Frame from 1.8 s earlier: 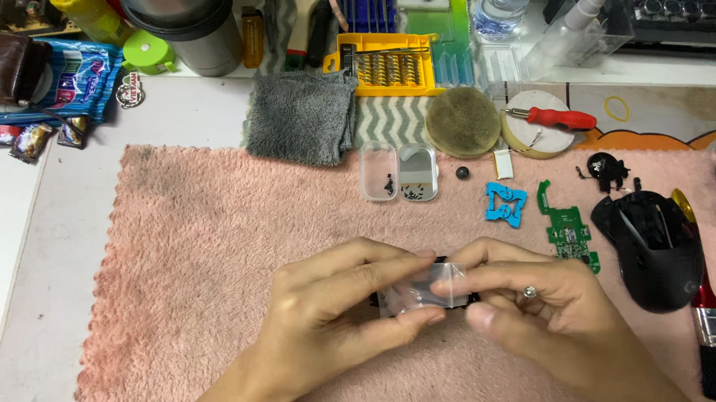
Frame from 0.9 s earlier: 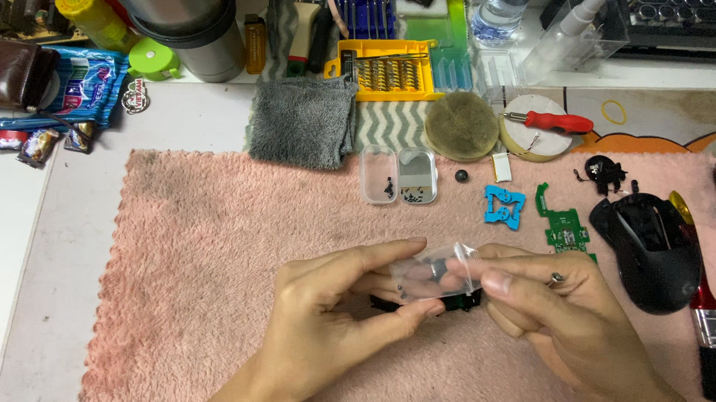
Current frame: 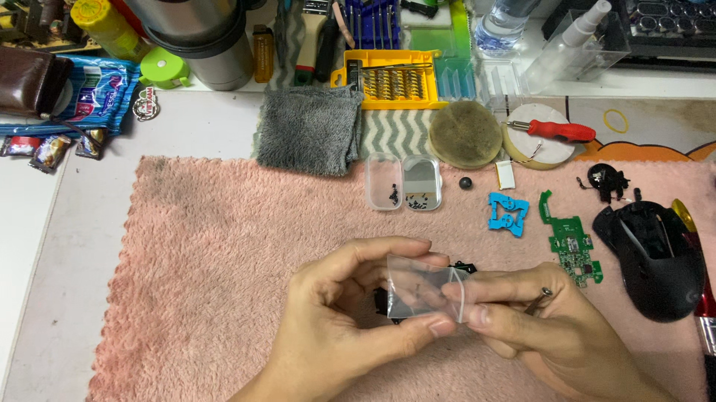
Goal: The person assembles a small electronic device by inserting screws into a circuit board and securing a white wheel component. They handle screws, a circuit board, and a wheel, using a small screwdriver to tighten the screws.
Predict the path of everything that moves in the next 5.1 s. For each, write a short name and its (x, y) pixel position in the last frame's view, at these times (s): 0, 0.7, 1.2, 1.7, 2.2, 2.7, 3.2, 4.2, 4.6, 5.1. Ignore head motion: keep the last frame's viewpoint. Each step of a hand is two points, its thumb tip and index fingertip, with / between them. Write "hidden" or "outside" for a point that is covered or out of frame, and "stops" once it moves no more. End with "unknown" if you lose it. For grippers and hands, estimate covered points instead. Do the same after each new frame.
small clear zip bag: (427, 290) (421, 291) (418, 292) (422, 298) (422, 297) (332, 317) (298, 333) (269, 313) (275, 316) (276, 316)
small silver precision screwdriver: (541, 295) (562, 319) (547, 333) (530, 357) (537, 358) (450, 388) (385, 395) (396, 395) (386, 390) (377, 390)
left hand: (443, 332)/(425, 254) (449, 344)/(424, 247) (445, 333)/(416, 221) (446, 346)/(418, 212) (445, 342)/(418, 208) (348, 372)/(352, 238) (295, 370)/(311, 337) (277, 346)/(288, 298) (285, 351)/(299, 292) (287, 347)/(297, 293)
right hand: (470, 316)/(446, 292) (469, 318)/(454, 300) (463, 315)/(450, 297) (471, 316)/(434, 298) (467, 318)/(441, 298) (400, 363)/(354, 324) (358, 360)/(314, 343) (353, 360)/(345, 343) (343, 351)/(337, 336) (352, 341)/(345, 349)

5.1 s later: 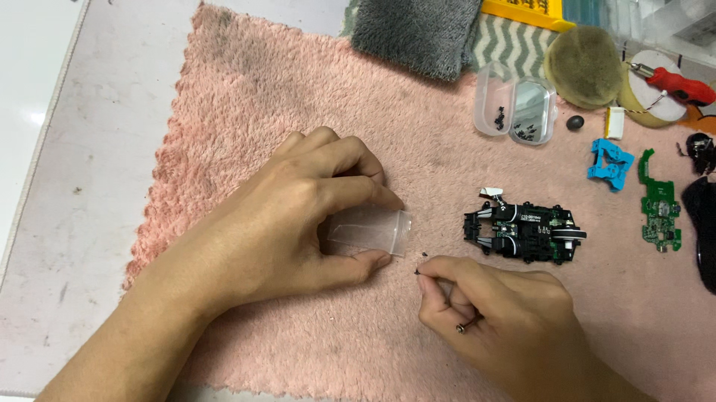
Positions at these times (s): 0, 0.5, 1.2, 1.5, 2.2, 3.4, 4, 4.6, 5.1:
small clear zip bag: (369, 231) (374, 229) (406, 246) (411, 251) (418, 262) (396, 188) (394, 189) (397, 188) (388, 196)
small silver precision screwdriver: (467, 325) (523, 313) (582, 303) (578, 313) (556, 334) (479, 317) (477, 316) (474, 328) (590, 124)
tiny black wide-head screw: (417, 271) (455, 276) (504, 291) (491, 296) (455, 278) (379, 204) (377, 204) hidden hidden
left hand: (382, 266)/(398, 210) (379, 264)/(398, 208) (422, 285)/(447, 220) (422, 289)/(445, 227) (431, 303)/(457, 245) (410, 224)/(409, 165) (409, 222)/(402, 164) (412, 220)/(409, 170) (395, 227)/(394, 172)
right hand: (434, 274)/(431, 279) (464, 284)/(462, 288) (506, 291)/(495, 295) (496, 295)/(490, 291) (463, 280)/(462, 270) (415, 289)/(425, 255) (414, 292)/(416, 269) (445, 296)/(460, 299) (543, 115)/(532, 129)

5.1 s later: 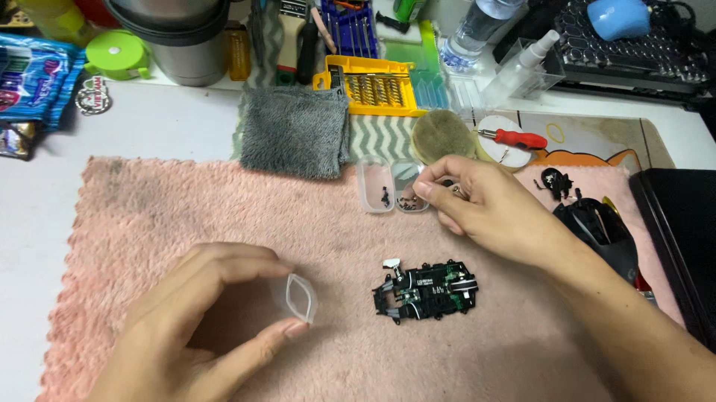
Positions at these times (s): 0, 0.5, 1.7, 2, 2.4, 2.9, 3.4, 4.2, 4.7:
small clear zip bag: (293, 296) (296, 302) (319, 170) (320, 145) stops
small silver precision screwdriver: (454, 189) (459, 189) (511, 239) (524, 251) (511, 242) (513, 252) (495, 264) (494, 263) (494, 256)
left hand: (297, 331)/(287, 279) (312, 317)/(295, 277) (345, 185)/(341, 142) (335, 173)/(342, 110) (460, 341)/(436, 269) (453, 316)/(431, 257) (449, 314)/(427, 267) stops
right hand: (417, 188)/(416, 199) (419, 187)/(411, 199) (514, 226)/(482, 214) (519, 221)/(492, 213) (510, 244)/(518, 231) (503, 251)/(507, 247) (483, 265)/(488, 257) (486, 255)/(466, 253) (487, 264)/(480, 232)

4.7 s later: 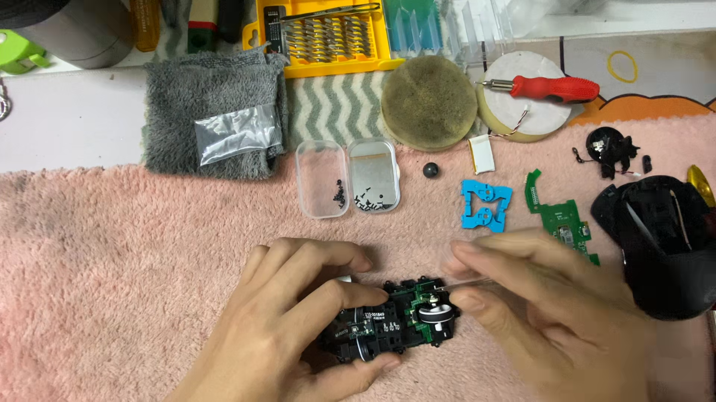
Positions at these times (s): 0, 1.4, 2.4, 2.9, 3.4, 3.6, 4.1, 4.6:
black mouse chassis with circuit board and wheel: (392, 320) (373, 296) (368, 293) (364, 291) (368, 290) (370, 290) (373, 292) (385, 310)
small silver precision screwdriver: (475, 281) (468, 301) (458, 304) (467, 298) (464, 292) (472, 285) (477, 299) (478, 288)
left hand: (397, 362)/(377, 296) (385, 339)/(358, 279) (382, 339)/(358, 285) (382, 345)/(352, 289) (384, 342)/(351, 285) (381, 343)/(351, 285) (382, 345)/(352, 291) (386, 365)/(369, 310)
right hand: (467, 290)/(458, 246) (457, 299)/(457, 290) (445, 297)/(427, 287) (449, 313)/(448, 258) (455, 289)/(451, 257) (469, 289)/(468, 240) (464, 302)/(486, 295) (460, 286)/(478, 282)

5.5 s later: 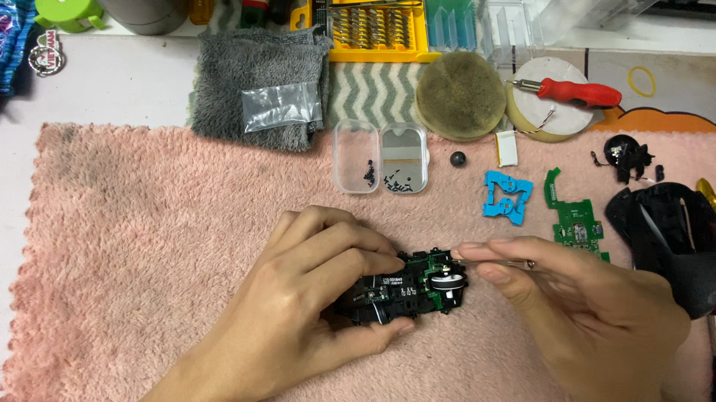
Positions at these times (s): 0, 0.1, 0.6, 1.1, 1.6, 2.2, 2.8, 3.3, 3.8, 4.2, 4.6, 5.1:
black mouse chassis with circuit board and wheel: (403, 287) (403, 287) (402, 287) (403, 288) (405, 288) (404, 285) (405, 289) (409, 320) (408, 345) (410, 331) (412, 344) (397, 331)
small silver precision screwdriver: (496, 262) (496, 263) (510, 262) (499, 262) (500, 262) (509, 266) (500, 266) (519, 265) (524, 262) (522, 262) (513, 261) (512, 274)
left hand: (415, 326)/(398, 274) (414, 327)/(398, 273) (414, 326)/(398, 272) (413, 327)/(399, 275) (413, 328)/(399, 274) (413, 322)/(400, 272) (415, 329)/(402, 275) (409, 326)/(416, 273) (398, 307)/(358, 330) (405, 314)/(409, 290) (416, 369)/(413, 300) (394, 364)/(415, 304)
right hand: (485, 258)/(495, 240) (485, 254)/(490, 236) (504, 254)/(507, 230) (490, 253)/(498, 227) (491, 255)/(500, 229) (502, 255)/(508, 234) (488, 259)/(501, 236) (521, 260)/(542, 237) (522, 259)/(550, 238) (519, 261)/(544, 238) (523, 253)/(525, 228) (509, 263)/(510, 245)

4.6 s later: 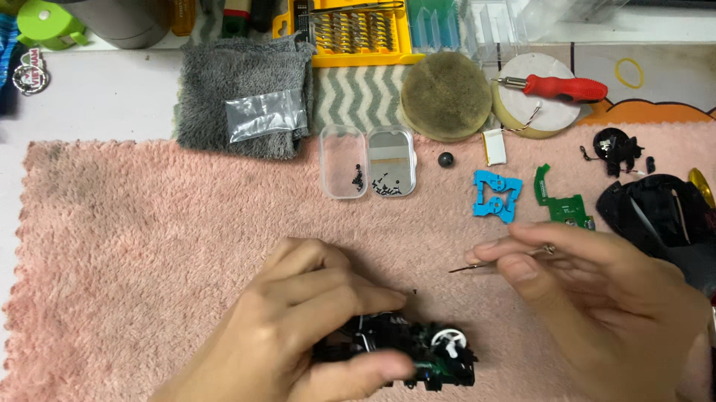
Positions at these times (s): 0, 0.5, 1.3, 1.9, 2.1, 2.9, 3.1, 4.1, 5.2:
black mouse chassis with circuit board and wheel: (401, 348) (386, 335) (385, 323) (380, 306) (368, 279) (369, 272) (345, 257) (317, 267) (320, 272)
small silver precision screwdriver: (503, 260) (502, 273) (511, 278) (514, 275) (515, 273) (519, 272) (510, 268) (460, 305) hidden
left hand: (404, 374)/(402, 304) (384, 369)/(404, 308) (372, 370)/(391, 294) (369, 349)/(382, 286) (340, 354)/(377, 306) (371, 359)/(388, 334) (343, 288)/(350, 238) (337, 308)/(349, 227) (338, 309)/(345, 243)
right hand: (512, 251)/(514, 226) (499, 262)/(499, 244) (510, 269)/(540, 262) (516, 264)/(537, 262) (518, 260)/(540, 257) (520, 261)/(540, 258) (497, 270)/(491, 256) (424, 307)/(407, 281) (457, 165)/(457, 154)

